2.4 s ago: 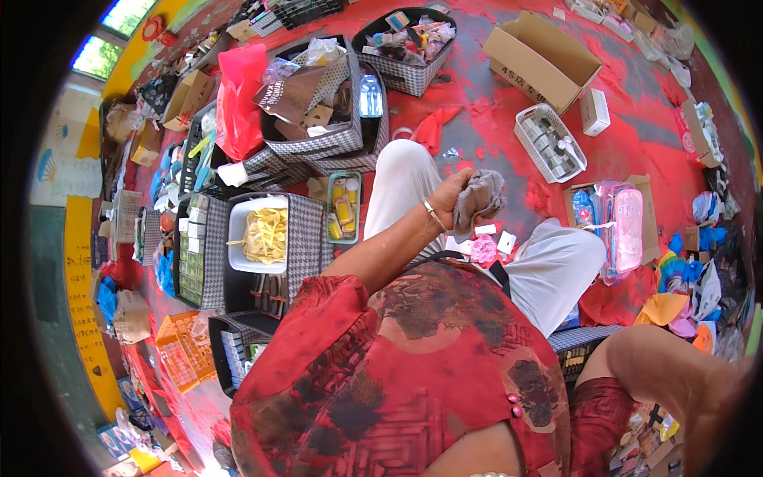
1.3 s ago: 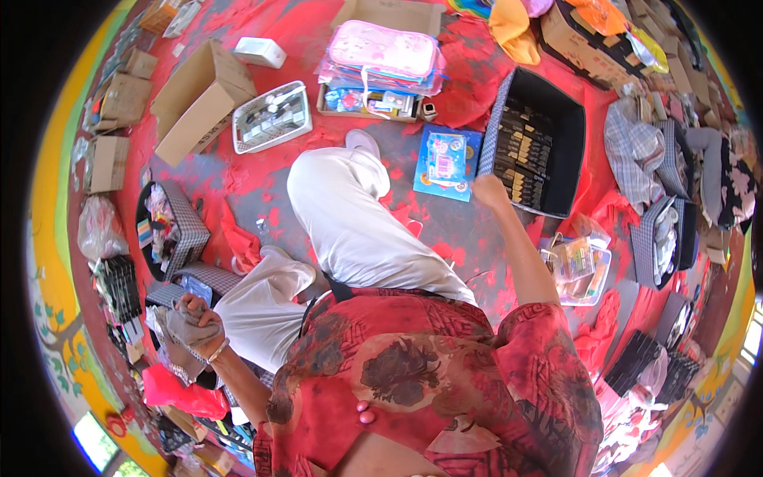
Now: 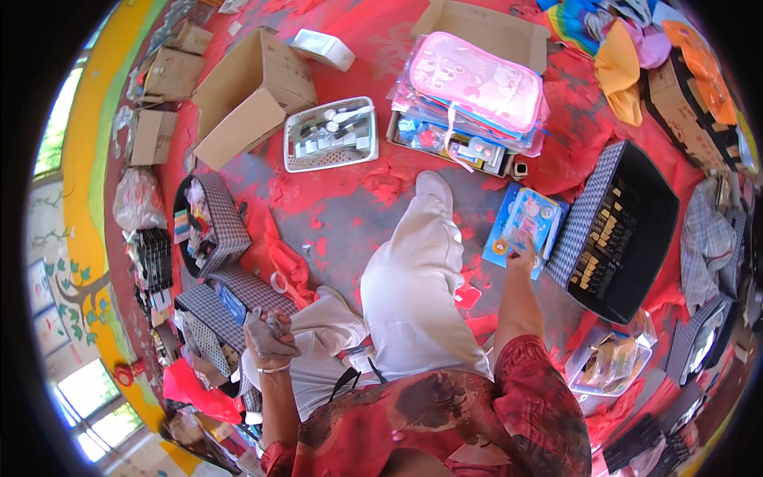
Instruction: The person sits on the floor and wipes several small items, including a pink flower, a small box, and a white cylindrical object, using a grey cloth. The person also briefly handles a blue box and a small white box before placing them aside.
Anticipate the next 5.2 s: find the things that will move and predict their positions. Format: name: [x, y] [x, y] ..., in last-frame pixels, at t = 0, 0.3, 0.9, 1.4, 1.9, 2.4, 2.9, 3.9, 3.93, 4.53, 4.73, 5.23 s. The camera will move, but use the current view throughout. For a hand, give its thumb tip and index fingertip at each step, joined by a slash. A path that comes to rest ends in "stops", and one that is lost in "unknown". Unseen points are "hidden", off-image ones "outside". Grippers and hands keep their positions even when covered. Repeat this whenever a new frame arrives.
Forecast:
grey cloth: [269, 335] [263, 338] [249, 318] [268, 252] [261, 248] [237, 296] [246, 312] [248, 342] [248, 344] [242, 333] [246, 303] [264, 276]
light blue cartoon box: [528, 227] [524, 231] [509, 234] [414, 118] [252, 173] [216, 237] [220, 249] [209, 285] [210, 285] [207, 275] [217, 246] [250, 221]
blue booklet with round pictures: [501, 238] [501, 238] [501, 238] [501, 238] [501, 238] [501, 238] [524, 226] [523, 230] [525, 229] [523, 103] [489, 57] [477, 81]
left hand: [245, 321]/[261, 317] [244, 315]/[258, 310] [240, 297]/[253, 290] [257, 223]/[281, 194] [233, 214]/[272, 197] [215, 268]/[238, 248] [216, 285]/[250, 265] [209, 324]/[237, 310] [210, 327]/[239, 314] [206, 311]/[224, 286] [214, 280]/[231, 264] [239, 247]/[260, 237]
right hand: [527, 235]/[527, 234] [523, 249]/[523, 250] [506, 253]/[510, 255] [451, 165]/[461, 133] [308, 185]/[319, 152] [509, 262]/[505, 267] [522, 252]/[520, 254] [532, 260]/[537, 252] [535, 259]/[540, 249] [566, 136]/[566, 124] [558, 67]/[549, 62] [515, 91]/[530, 99]

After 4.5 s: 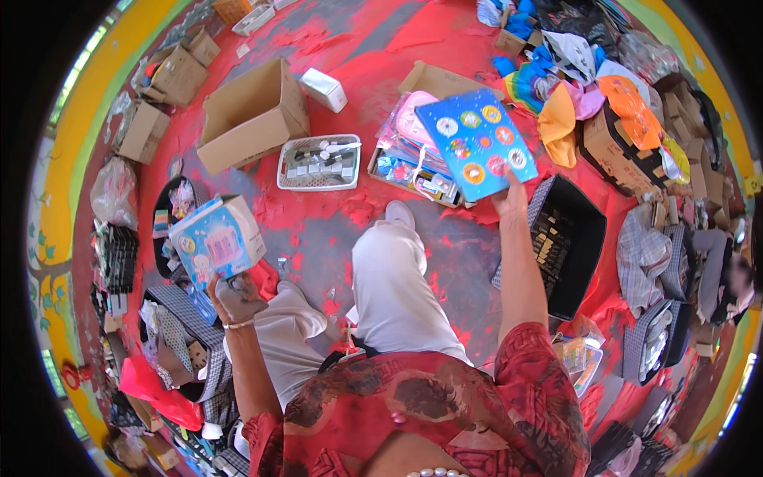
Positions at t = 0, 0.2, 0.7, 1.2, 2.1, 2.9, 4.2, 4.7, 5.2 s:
grey cloth: [240, 299] [243, 279] [262, 258] [288, 242] [290, 238] [286, 238] [260, 209] [245, 240] [247, 242]
light blue cartoon box: [217, 242] [225, 225] [255, 214] [286, 192] [406, 104] [422, 118] stops
blue booklet with round pictures: [476, 143] [456, 112] [443, 133] [435, 131] stops
left hand: [211, 272]/[232, 253] [217, 252]/[235, 242] [243, 231]/[261, 227] [272, 213]/[290, 214] [279, 209]/[297, 198] [275, 210]/[293, 208] [238, 212]/[265, 193] [227, 227]/[239, 217] [230, 227]/[245, 215]
right hand: [505, 166]/[506, 160] [502, 120]/[497, 117] [471, 141]/[482, 149] [362, 181]/[359, 175] [415, 115]/[414, 126] [437, 147]/[432, 156] [248, 197]/[253, 202] [247, 184]/[244, 184] [261, 406]/[247, 452]

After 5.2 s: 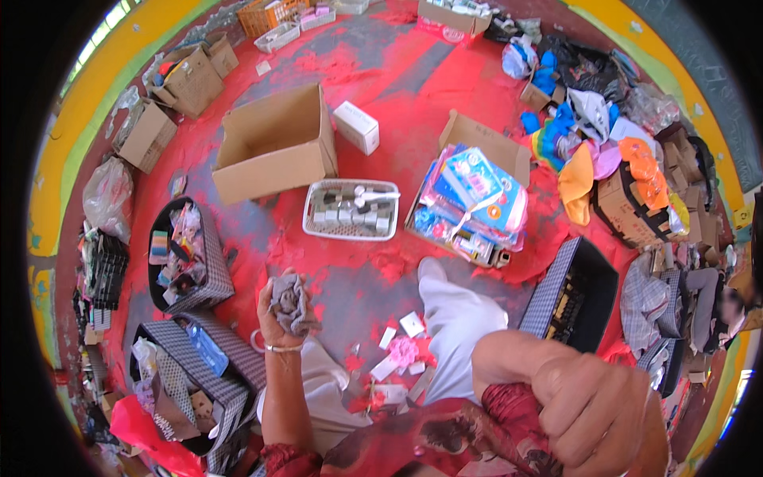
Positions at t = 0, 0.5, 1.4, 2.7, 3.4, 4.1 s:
grey cloth: [291, 303] [296, 302] [296, 305] [284, 309] [301, 290] [321, 270]
left hand: [269, 283]/[289, 270] [273, 281]/[295, 269] [271, 282]/[298, 267] [263, 282]/[277, 282] [262, 285]/[300, 266] [255, 276]/[291, 261]
right hand: outside [628, 476]/outside [633, 474]/outside [268, 282]/[267, 248] [287, 277]/[292, 268] [314, 242]/[311, 249]

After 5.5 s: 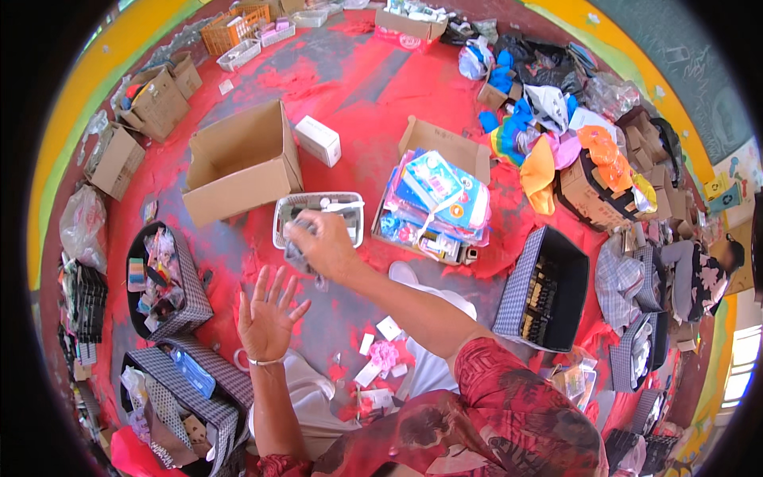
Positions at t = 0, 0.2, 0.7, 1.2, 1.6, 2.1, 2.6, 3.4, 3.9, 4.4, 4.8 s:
grey cloth: [299, 244] [267, 298] [278, 311] [216, 338] [224, 337] [233, 333] [242, 329] [266, 331] [269, 345] [270, 351] [261, 346]
pink flower: [384, 354] [384, 354] [384, 354] [384, 354] [384, 354] [389, 344] [365, 285] [337, 296] [385, 348] [363, 415] [363, 415]
left hand: [241, 295]/[272, 271] [246, 291]/[281, 264] [263, 295]/[278, 288] [195, 323]/[209, 320] [195, 318]/[220, 320] [220, 315]/[238, 310] [216, 309]/[236, 309] [250, 310]/[260, 295] [242, 313]/[247, 310] [239, 315]/[242, 315] [234, 319]/[245, 309]
right hand: [289, 229]/[298, 235] [262, 303]/[258, 286] [278, 314]/[260, 287] [300, 249]/[301, 249] [341, 321]/[339, 320] [392, 362]/[390, 360] [367, 268]/[373, 269] [348, 281]/[358, 276] [386, 338]/[387, 329] [382, 380]/[384, 375] [377, 369]/[376, 366]

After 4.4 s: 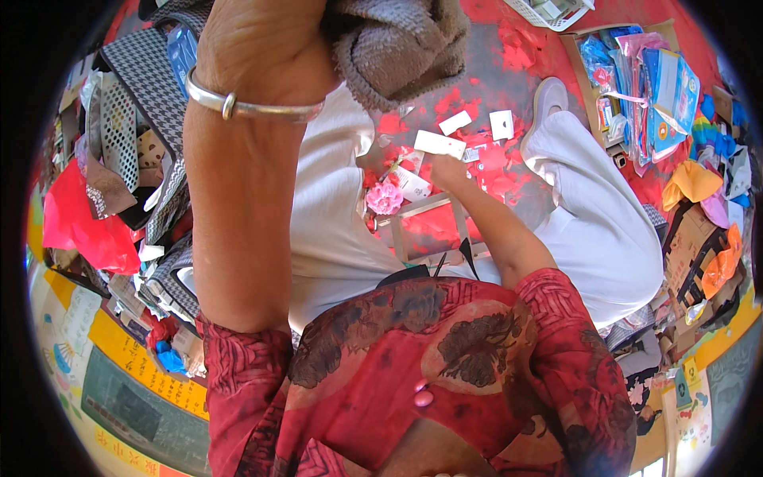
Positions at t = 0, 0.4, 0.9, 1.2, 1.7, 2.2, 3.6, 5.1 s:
grey cloth: [397, 50] [384, 23] [397, 44] [394, 29] [399, 34] [405, 41] outside [616, 69]
tan card package with white back: [440, 144] [445, 152] [435, 139] [439, 136] [433, 136] [479, 18] hidden hidden
narrow white printed packet: [467, 155] [467, 155] [441, 151] [427, 150] [407, 148] stops
right hand: [431, 171]/[436, 167] [433, 154]/[436, 149] [443, 153]/[447, 150] [439, 132]/[440, 134] [439, 126]/[434, 128] outside unknown

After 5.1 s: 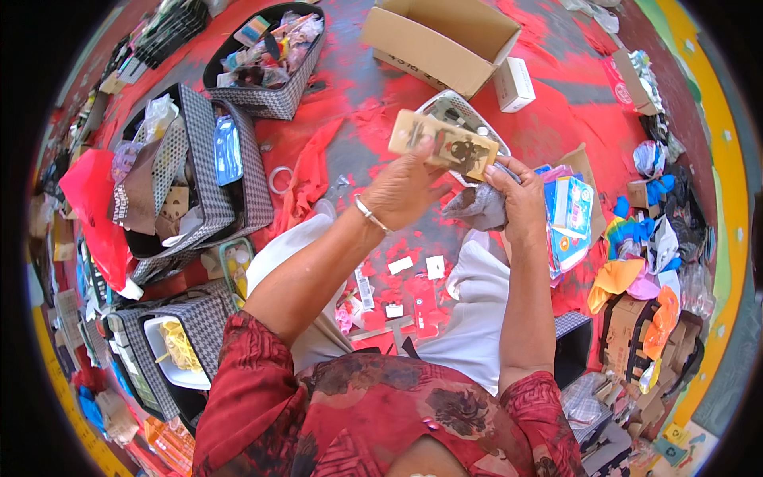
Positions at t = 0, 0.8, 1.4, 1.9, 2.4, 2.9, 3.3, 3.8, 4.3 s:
grey cloth: [479, 205] [513, 178] [498, 205] [534, 185] [436, 162] [490, 202] [482, 218] [425, 210] [426, 208]
tan card package with white back: [444, 144] [448, 174] [441, 159] [438, 157] [441, 131] [445, 145] [449, 148] [416, 124] [394, 135]
left hand: [418, 129]/[445, 132] [441, 156]/[456, 169] [435, 144]/[448, 152] [428, 143]/[446, 147] [421, 141]/[444, 142] [424, 137]/[450, 140] [429, 143]/[454, 145] [394, 124]/[411, 122] [378, 120]/[381, 113]
right hand: [489, 169]/[483, 160] [519, 155]/[520, 149] [498, 173]/[502, 162] [540, 162]/[542, 159] [441, 182]/[444, 170] [510, 158]/[501, 164] [470, 184]/[467, 174] [438, 164]/[427, 169] [428, 172]/[420, 175]

